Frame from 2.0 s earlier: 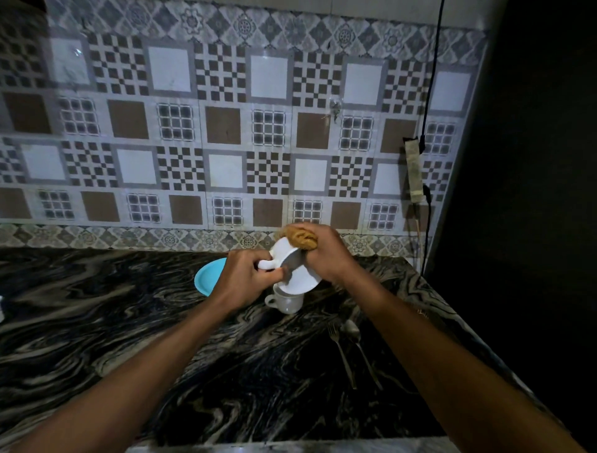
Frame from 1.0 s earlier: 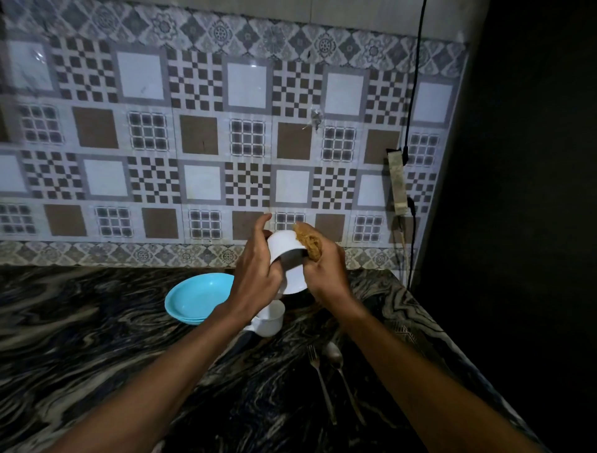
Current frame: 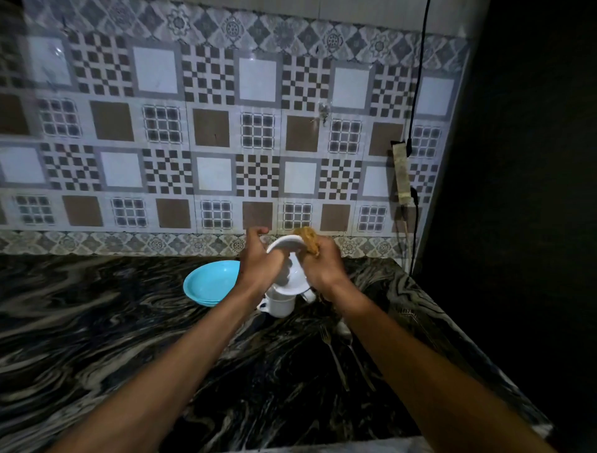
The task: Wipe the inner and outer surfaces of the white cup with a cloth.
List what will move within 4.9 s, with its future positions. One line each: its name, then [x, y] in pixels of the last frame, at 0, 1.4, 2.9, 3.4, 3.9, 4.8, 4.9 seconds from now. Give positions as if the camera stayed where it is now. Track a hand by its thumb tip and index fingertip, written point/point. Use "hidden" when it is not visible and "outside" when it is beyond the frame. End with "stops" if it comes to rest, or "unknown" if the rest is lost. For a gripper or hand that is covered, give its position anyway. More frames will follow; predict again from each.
white cup: [290, 265] [318, 220] [327, 223] [314, 213] [310, 208] [311, 209] [310, 204]
orange-brown cloth: [309, 239] [341, 250] [353, 221] [337, 218] [329, 190] [333, 203] [326, 212]
left hand: [281, 248]/[273, 230] [305, 210]/[306, 202] [315, 222]/[328, 223] [306, 213]/[309, 208] [301, 206]/[309, 204] stops
right hand: [301, 251]/[291, 242] [340, 213]/[339, 224] [359, 192]/[347, 202] [337, 199]/[339, 200] [328, 191]/[327, 181] [328, 209]/[334, 195] [324, 216]/[330, 202]

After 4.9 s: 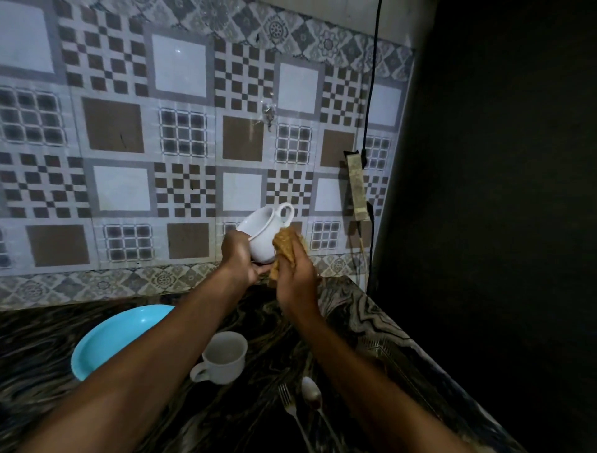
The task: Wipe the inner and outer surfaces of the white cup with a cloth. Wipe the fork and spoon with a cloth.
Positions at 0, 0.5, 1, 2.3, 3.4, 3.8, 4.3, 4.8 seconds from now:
white cup: [262, 234] [266, 232] [309, 268] [300, 316] [293, 336] [303, 348] stops
orange-brown cloth: [285, 245] [302, 221] [313, 244] [331, 332] [331, 354] [340, 319] [324, 362] [354, 417]
left hand: [249, 231]/[261, 227] [262, 238]/[271, 234] [294, 260]/[304, 245] [288, 307]/[286, 324] [278, 336]/[275, 337] [315, 311]/[315, 310] [302, 335]/[295, 341] [312, 401]/[323, 424]
right hand: [283, 251]/[289, 230] [291, 239]/[291, 210] [312, 252]/[317, 244] [317, 317]/[330, 319] [310, 333]/[317, 340] [343, 308]/[330, 303] [330, 353]/[318, 352] [370, 373]/[353, 387]

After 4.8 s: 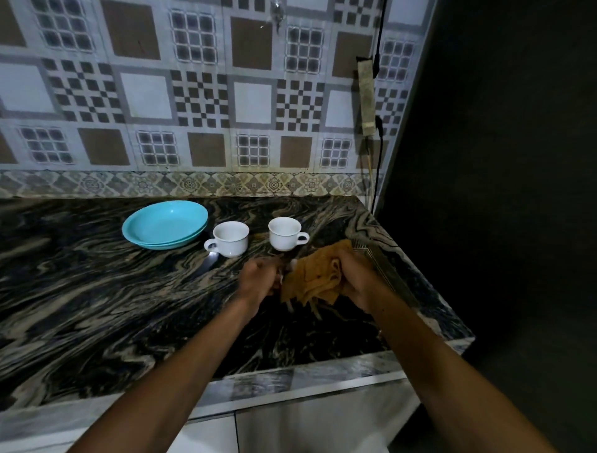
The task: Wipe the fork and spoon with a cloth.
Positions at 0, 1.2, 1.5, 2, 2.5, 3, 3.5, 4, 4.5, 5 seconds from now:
orange-brown cloth: [315, 276] [266, 258] [224, 260] [228, 238] [233, 229] [243, 230] [249, 216] [242, 244] [237, 263] [216, 288]
metal fork: [281, 278] [250, 265] [237, 264] [206, 262] [212, 252] [216, 235] [227, 240] [247, 251] [246, 266] [214, 245]
left hand: [283, 260]/[288, 273] [242, 264]/[241, 271] [215, 268]/[220, 275] [215, 260]/[209, 270] [221, 249]/[212, 259] [221, 236]/[217, 245] [229, 246]/[223, 258] [226, 250]/[229, 257] [222, 220]/[223, 238] [213, 227]/[210, 227]
right hand: [333, 247]/[318, 256] [264, 242]/[252, 262] [224, 253]/[221, 251] [230, 228]/[240, 220] [233, 210]/[241, 221] [247, 211]/[237, 222] [259, 197]/[255, 199] [241, 227]/[235, 234] [233, 242]/[228, 249] [215, 258]/[209, 271]

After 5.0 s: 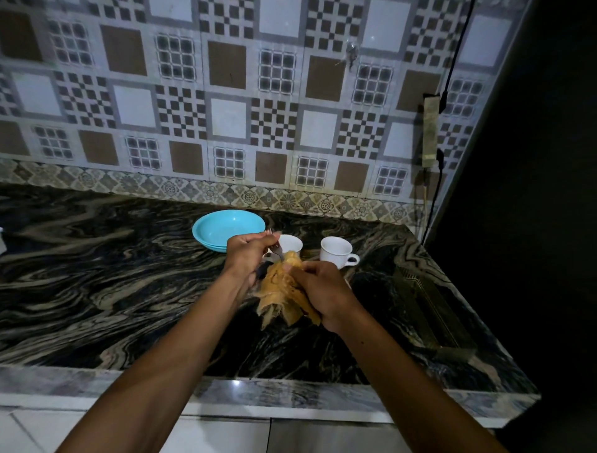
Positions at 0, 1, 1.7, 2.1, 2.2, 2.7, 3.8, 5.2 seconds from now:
orange-brown cloth: [284, 291] [280, 320] [324, 332] [325, 329] [334, 316] [393, 302] [357, 307] [322, 241]
metal fork: [278, 253] [277, 272] [277, 315] [278, 306] [277, 311] stops
metal spoon: [356, 305] [356, 305] [356, 305] [356, 305] [356, 305] [389, 286] [436, 264] hidden
left hand: [282, 237]/[278, 237] [283, 259]/[283, 270] [282, 312]/[272, 321] [282, 306]/[272, 308] [287, 305]/[277, 300] [362, 300]/[347, 294] [343, 296]/[349, 301] [303, 262]/[306, 267]
right hand: [285, 264]/[279, 275] [280, 295]/[279, 307] [322, 306]/[317, 312] [348, 297]/[327, 303] [354, 287]/[333, 292] [417, 276]/[393, 283] [370, 280]/[352, 291] [329, 231]/[331, 233]

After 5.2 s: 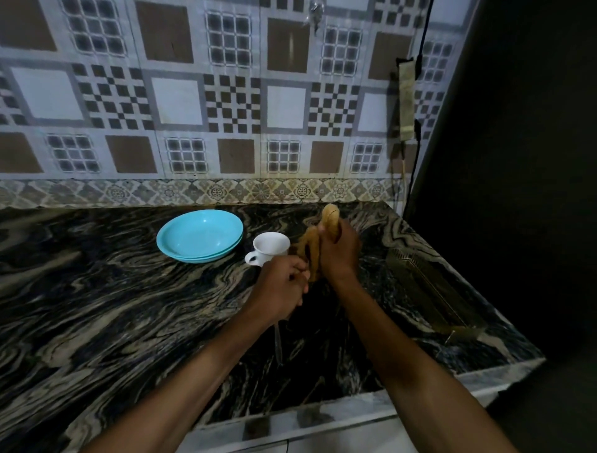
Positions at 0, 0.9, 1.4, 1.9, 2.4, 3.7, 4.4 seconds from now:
orange-brown cloth: [318, 238] [298, 231] [316, 235] [318, 258] [314, 284] [310, 327] [346, 318]
metal spoon: hidden hidden [291, 227] [318, 255] [318, 260] [284, 257] [302, 298]
left hand: [305, 269]/[309, 275] [290, 258]/[292, 262] [288, 239]/[293, 241] [308, 230]/[305, 235] [312, 235]/[309, 249] [285, 241]/[284, 254] [305, 282]/[299, 296]
right hand: [326, 226]/[327, 229] [290, 233]/[301, 223] [332, 213]/[320, 222] [314, 235]/[309, 237] [315, 245]/[305, 257] [311, 297]/[300, 294] [359, 295]/[345, 300]

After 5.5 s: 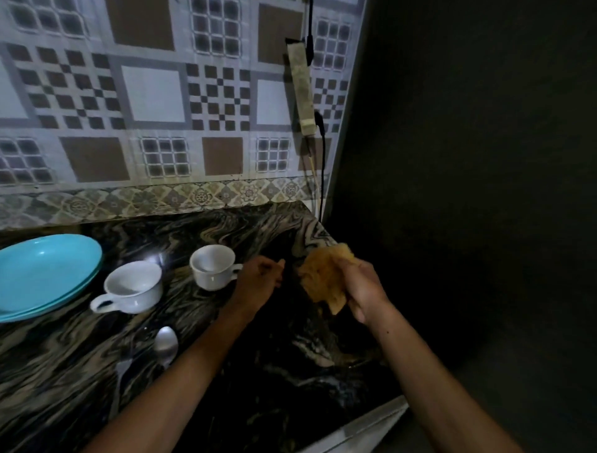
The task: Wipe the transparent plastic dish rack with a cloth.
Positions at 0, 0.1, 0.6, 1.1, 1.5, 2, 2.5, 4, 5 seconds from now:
orange-brown cloth: [326, 275] [352, 253] [321, 266] [317, 280] [326, 281] [328, 291] [328, 302] [338, 326] [373, 349]
left hand: [284, 261]/[282, 271] [292, 261]/[290, 269] [297, 268]/[301, 275] [292, 267]/[294, 271] [293, 267]/[291, 267] [293, 268]/[298, 270] [293, 268]/[296, 267] [295, 268]/[296, 272] [296, 267]/[290, 271]
right hand: [338, 257]/[326, 259] [348, 246]/[340, 247] [305, 289]/[298, 277] [314, 311]/[303, 299] [311, 301]/[302, 288] [319, 305]/[310, 288] [305, 290]/[296, 281] [341, 331]/[327, 316] [349, 338]/[345, 337]

